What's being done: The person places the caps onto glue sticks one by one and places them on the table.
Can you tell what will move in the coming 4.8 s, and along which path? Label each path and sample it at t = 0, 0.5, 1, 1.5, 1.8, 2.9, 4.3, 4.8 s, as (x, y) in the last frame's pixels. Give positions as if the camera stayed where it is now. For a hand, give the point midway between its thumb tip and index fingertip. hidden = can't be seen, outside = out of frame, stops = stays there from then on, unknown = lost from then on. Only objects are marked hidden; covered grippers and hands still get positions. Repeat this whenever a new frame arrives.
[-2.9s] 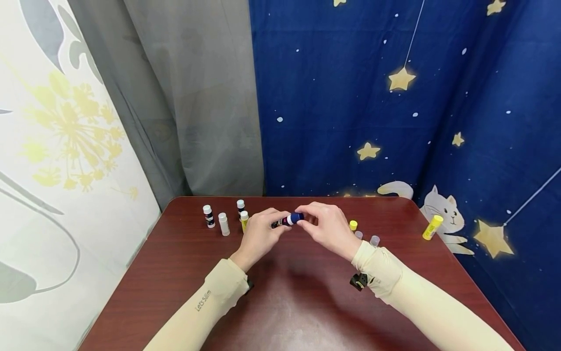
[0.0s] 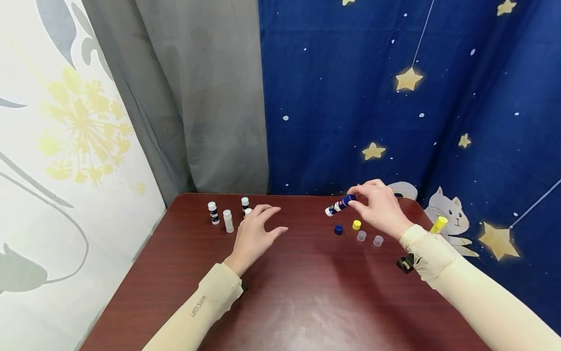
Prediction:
dark blue glue stick: (337, 207) (362, 208) (379, 209) (395, 217) (402, 218) (420, 227) (424, 229) (425, 230)
blue cap: (349, 200) (373, 200) (389, 201) (404, 208) (411, 209) (427, 217) (429, 220) (430, 220)
left hand: (279, 219) (275, 221) (272, 221) (272, 223) (269, 225) (263, 227) stops
right hand: (344, 201) (368, 202) (384, 203) (399, 209) (405, 209) (422, 217) (422, 211) (414, 197)

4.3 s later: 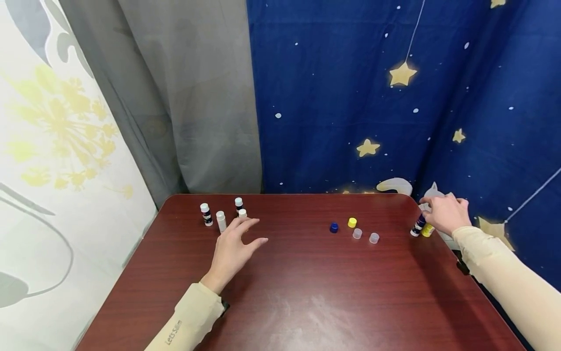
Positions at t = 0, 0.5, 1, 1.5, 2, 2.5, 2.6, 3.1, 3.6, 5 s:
left hand: (257, 230) (255, 229) (254, 229) (255, 228) (258, 225) (253, 221) (250, 217) (244, 210) stops
right hand: (417, 208) (409, 194) (385, 191) (364, 197) (344, 209) (332, 221) (333, 223) (349, 230) (358, 240) (358, 245)

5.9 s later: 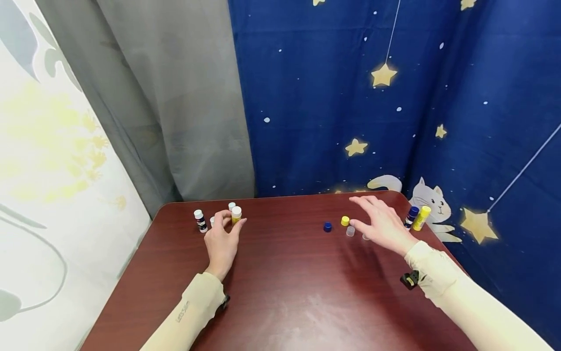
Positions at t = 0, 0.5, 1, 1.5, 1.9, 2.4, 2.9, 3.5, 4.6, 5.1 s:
yellow glue stick: (236, 217) (239, 221) (243, 224) (246, 226) (247, 226) (247, 224) (249, 216) (250, 206) (263, 203) (267, 205)
yellow cap: (345, 221) (345, 221) (345, 221) (343, 221) (344, 221) (343, 215) (339, 204) (326, 195) (302, 198) (291, 200)
left hand: (233, 217) (238, 220) (243, 223) (247, 228) (247, 227) (247, 224) (249, 216) (250, 205) (263, 203) (267, 205)
right hand: (345, 211) (344, 199) (338, 205) (338, 218) (338, 222) (338, 214) (335, 204) (322, 196) (297, 199) (287, 200)

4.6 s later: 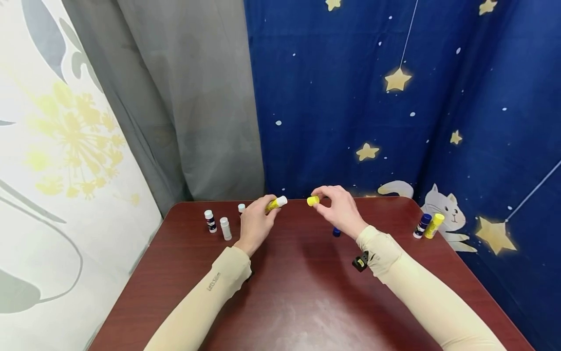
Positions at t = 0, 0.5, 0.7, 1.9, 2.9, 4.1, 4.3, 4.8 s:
yellow glue stick: (274, 205) (279, 206) (280, 208) (286, 212) (288, 213) (284, 220) (281, 220) (276, 216)
yellow cap: (313, 201) (302, 202) (300, 203) (298, 207) (297, 210) (291, 216) (289, 215) (288, 209)
left hand: (273, 204) (278, 207) (279, 209) (284, 213) (286, 214) (280, 221) (277, 221) (269, 218)
right hand: (308, 201) (298, 202) (295, 203) (293, 209) (292, 211) (284, 217) (281, 216) (282, 210)

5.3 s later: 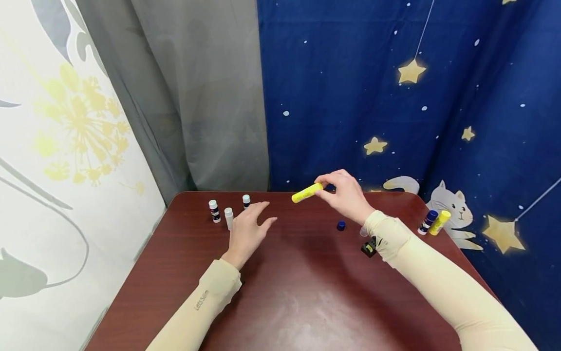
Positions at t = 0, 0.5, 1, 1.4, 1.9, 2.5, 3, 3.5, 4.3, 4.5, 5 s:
yellow glue stick: (305, 194) (327, 188) (366, 193) (387, 202) (400, 211) (411, 222) (411, 223) (412, 223) (418, 225) stops
yellow cap: (318, 187) (344, 182) (378, 185) (397, 194) (410, 204) (419, 213) (419, 215) (419, 214) hidden hidden hidden
white glue stick: (230, 218) (230, 218) (230, 218) (230, 218) (230, 218) (230, 218) (228, 216) (231, 217) (232, 218) (229, 214) (231, 207)
left hand: (268, 211) (261, 213) (248, 209) (236, 208) (230, 208) (228, 208) (226, 211) (228, 216) (230, 219) (229, 214) (230, 205)
right hand: (311, 189) (338, 183) (373, 188) (391, 194) (404, 204) (413, 213) (412, 215) (412, 215) (400, 207) (397, 206) (383, 200)

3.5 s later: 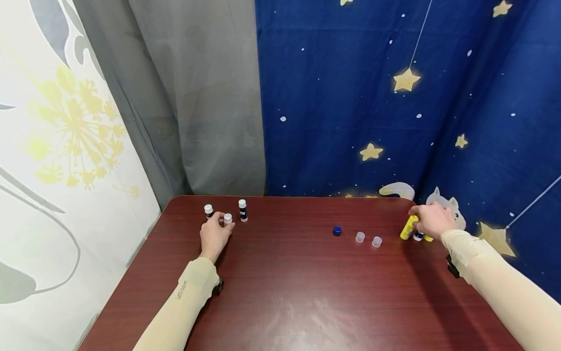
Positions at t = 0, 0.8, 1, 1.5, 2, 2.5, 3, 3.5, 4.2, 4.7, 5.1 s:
white glue stick: (228, 221) (228, 222) (226, 218) (228, 211) (238, 209) (242, 208) (248, 209) (250, 210) (257, 211) (263, 210) (264, 211)
clear plastic cap: (359, 237) (359, 237) (359, 237) (359, 237) (359, 237) (359, 237) (360, 235) (364, 221) (353, 206) (337, 200) (326, 200)
left hand: (225, 220) (227, 223) (225, 218) (227, 209) (236, 207) (241, 209) (247, 208) (250, 209) (256, 208) (260, 209) (262, 210)
right hand: (407, 220) (396, 212) (393, 211) (379, 205) (352, 215) (353, 234) (353, 235) (357, 221) (347, 207) (331, 201) (320, 200)

